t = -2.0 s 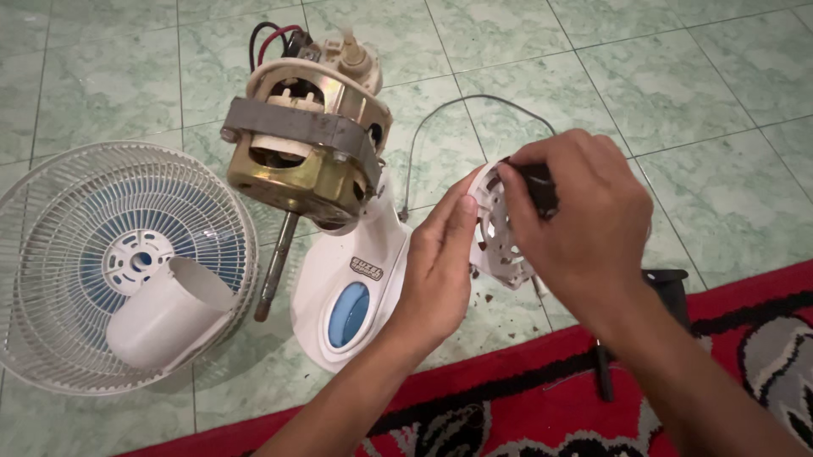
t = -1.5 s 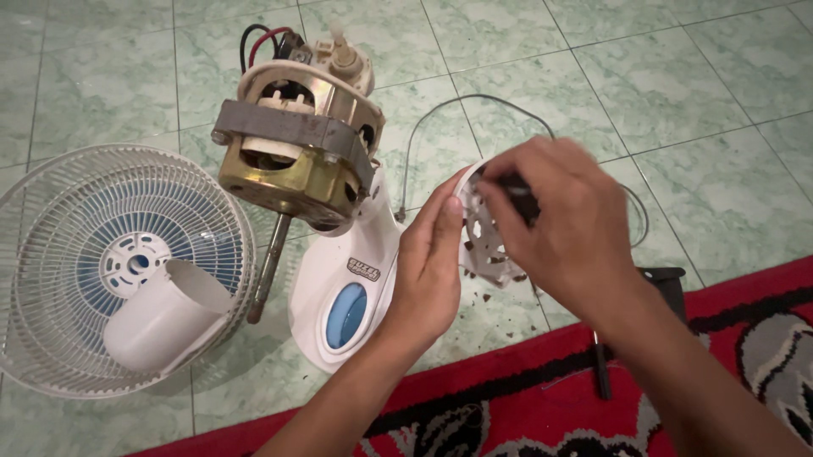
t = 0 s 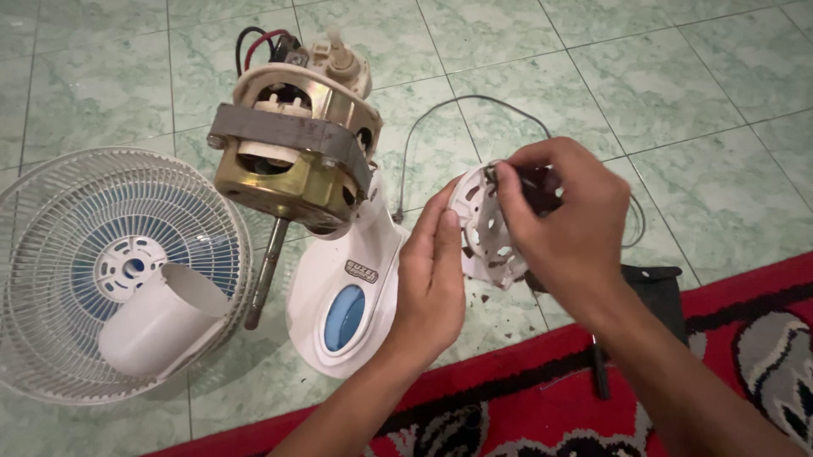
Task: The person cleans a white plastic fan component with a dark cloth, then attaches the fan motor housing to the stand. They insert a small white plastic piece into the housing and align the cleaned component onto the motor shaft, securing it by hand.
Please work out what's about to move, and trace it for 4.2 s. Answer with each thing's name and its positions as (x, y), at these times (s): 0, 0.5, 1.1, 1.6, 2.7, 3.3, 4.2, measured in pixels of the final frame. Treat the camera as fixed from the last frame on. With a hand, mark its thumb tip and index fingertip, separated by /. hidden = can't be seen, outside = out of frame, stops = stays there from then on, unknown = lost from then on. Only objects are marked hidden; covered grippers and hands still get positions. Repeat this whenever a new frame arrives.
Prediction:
round white slotted plastic plate: (485, 228) (486, 236) (482, 241) (500, 227) (495, 218) (497, 210) (483, 217)
dark brown cloth: (539, 190) (535, 209) (522, 213) (570, 189) (549, 190) (545, 210) (530, 210)
left hand: (450, 214)/(469, 179) (446, 198)/(486, 191) (450, 200)/(477, 168) (454, 199)/(481, 167) (466, 207)/(491, 174) (479, 209)/(497, 164) (452, 201)/(473, 168)
right hand: (500, 165)/(514, 160) (492, 193)/(502, 186) (482, 199)/(490, 184) (537, 163)/(552, 159) (513, 164)/(531, 158) (518, 162)/(530, 167) (491, 190)/(505, 182)

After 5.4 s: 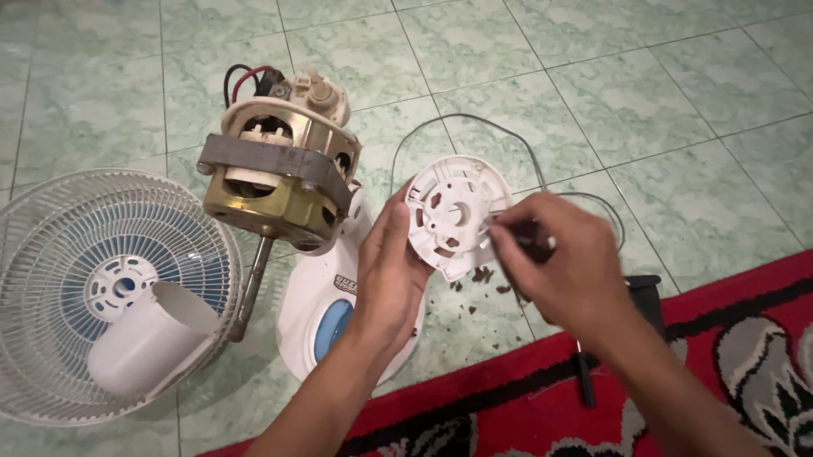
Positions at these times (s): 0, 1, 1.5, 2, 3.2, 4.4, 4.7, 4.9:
round white slotted plastic plate: (457, 215) (463, 213) (468, 212) (484, 210) (452, 256) (443, 229) (447, 223) (453, 230)
dark brown cloth: (523, 244) (514, 228) (473, 243) (457, 241) (491, 247) (498, 245) (470, 278) (500, 256)
left hand: (398, 202)/(427, 175) (417, 215)/(443, 193) (415, 209)/(445, 191) (431, 213)/(451, 191) (415, 217)/(485, 216) (381, 204)/(472, 173) (383, 203)/(468, 175) (395, 210)/(474, 173)
right hand: (491, 231)/(500, 221) (586, 176)/(588, 135) (463, 283)/(456, 255) (465, 258)/(464, 244) (487, 239)/(493, 229) (482, 251)/(493, 240) (459, 284)/(469, 272) (485, 253)/(499, 243)

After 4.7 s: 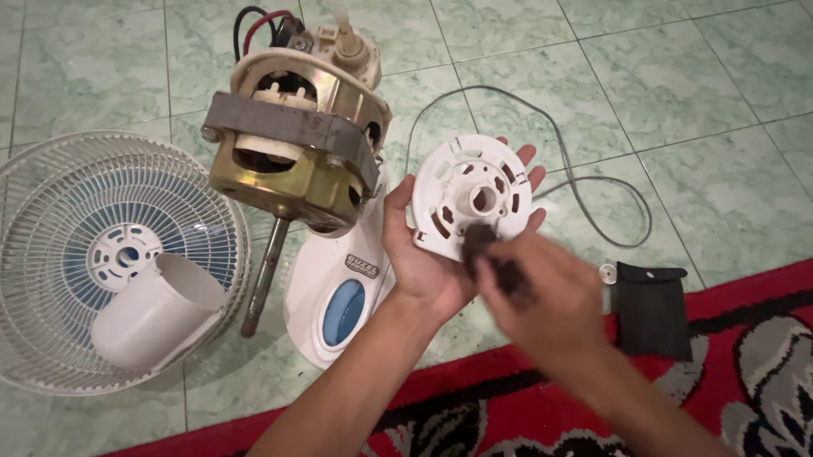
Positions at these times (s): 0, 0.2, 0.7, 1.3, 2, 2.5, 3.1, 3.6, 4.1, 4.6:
round white slotted plastic plate: (471, 198) (477, 205) (497, 202) (487, 191) (505, 244) (496, 248) (505, 241) (509, 246) (502, 201) (500, 170)
dark brown cloth: (493, 258) (527, 236) (519, 251) (514, 246) (535, 193) (515, 202) (532, 177) (533, 185) (546, 189) (526, 202)
left hand: (402, 172)/(496, 145) (415, 181)/(504, 143) (440, 182)/(492, 172) (441, 174)/(486, 160) (484, 206)/(521, 194) (444, 178)/(519, 184) (438, 162)/(513, 156) (458, 179)/(515, 159) (472, 174)/(484, 118) (473, 172)/(471, 108)
right hand: (480, 264)/(493, 252) (511, 232)/(527, 221) (503, 245)/(518, 237) (494, 240)/(506, 228) (519, 179)/(535, 166) (500, 197)/(516, 178) (505, 177)/(518, 163) (506, 177)/(527, 161) (527, 176)/(547, 166) (516, 202)/(528, 191)

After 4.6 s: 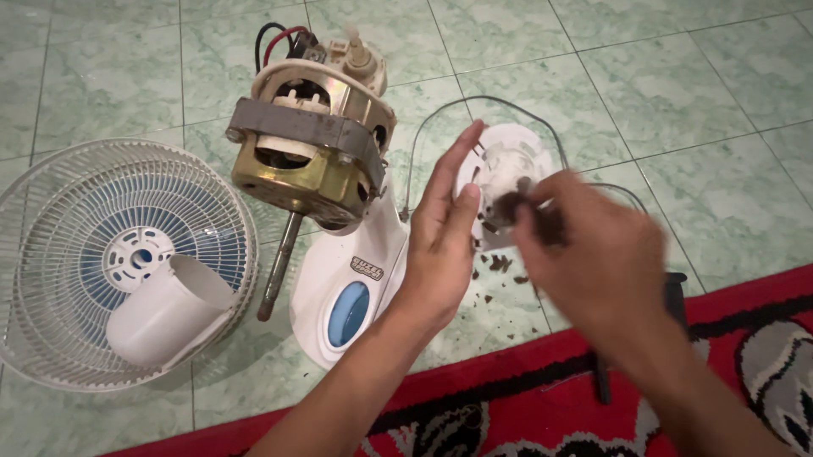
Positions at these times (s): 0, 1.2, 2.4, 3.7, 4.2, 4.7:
round white slotted plastic plate: (503, 182) (356, 338) (243, 362) stops
dark brown cloth: (527, 212) (583, 402) stops
white cup-shaped motor housing: (169, 311) (169, 311) (186, 281) (211, 362) (164, 236) (222, 194)
left hand: (477, 183)/(476, 124) (319, 325)/(332, 313) (154, 383)/(12, 339) unknown
right hand: (518, 212)/(529, 202) (392, 366)/(366, 303) (255, 327)/(233, 280) outside unknown

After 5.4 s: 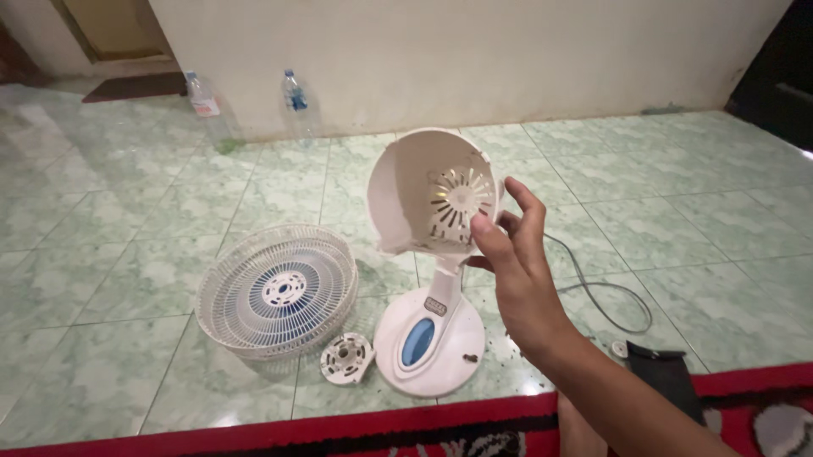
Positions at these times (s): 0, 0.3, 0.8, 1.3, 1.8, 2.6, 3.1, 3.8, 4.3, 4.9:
white cup-shaped motor housing: (433, 193) (454, 186) (502, 170) (509, 131) (472, 154) (457, 164) (458, 175) (451, 188) (448, 196) (447, 199)
left hand: (290, 124)/(269, 59) (267, 144)/(246, 77) (253, 181)/(215, 110) (302, 164)/(293, 129) (447, 131)/(446, 156) (444, 151)/(430, 176) (442, 164)/(426, 175) (435, 183)/(416, 190) (430, 192)/(411, 203) (425, 222)/(405, 188)
right hand: (487, 218)/(507, 181) (505, 207)/(522, 173) (545, 204)/(571, 168) (507, 171)/(556, 104) (481, 190)/(499, 121) (470, 161)/(483, 138) (473, 175)/(483, 147) (469, 192)/(480, 160) (464, 205)/(479, 165) (473, 219)/(488, 176)

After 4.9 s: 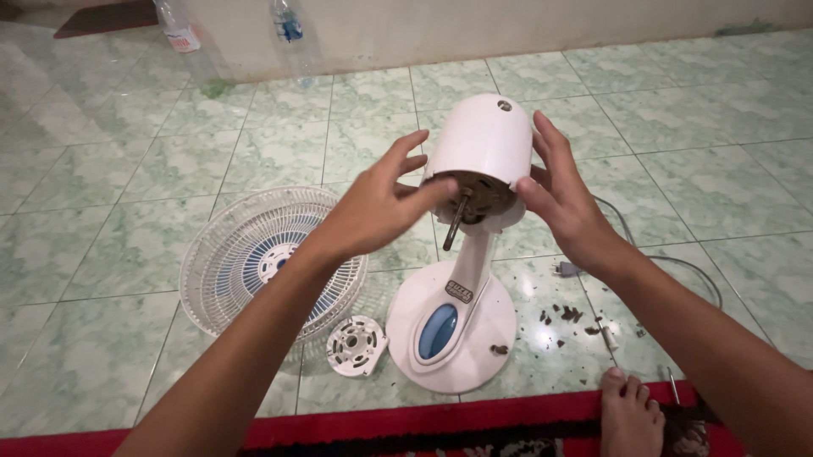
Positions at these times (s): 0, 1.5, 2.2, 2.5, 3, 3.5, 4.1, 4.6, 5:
small white plastic knob: (610, 336) (610, 336) (610, 336) (610, 336) (648, 335) (602, 282) (579, 262) (579, 263) (600, 253)
left hand: (450, 187)/(421, 135) (438, 195)/(407, 125) (643, 291)/(630, 285) (613, 356)/(619, 334) (636, 340)/(638, 332) (578, 297)/(560, 294) (559, 289)/(570, 248) (570, 288)/(567, 245) (563, 277)/(567, 248)
right hand: (519, 180)/(539, 113) (510, 216)/(562, 115) (636, 278)/(643, 279) (652, 380)/(663, 373) (647, 349)/(646, 330) (606, 291)/(611, 281) (575, 270)/(580, 255) (576, 275)/(579, 255) (590, 265)/(591, 249)

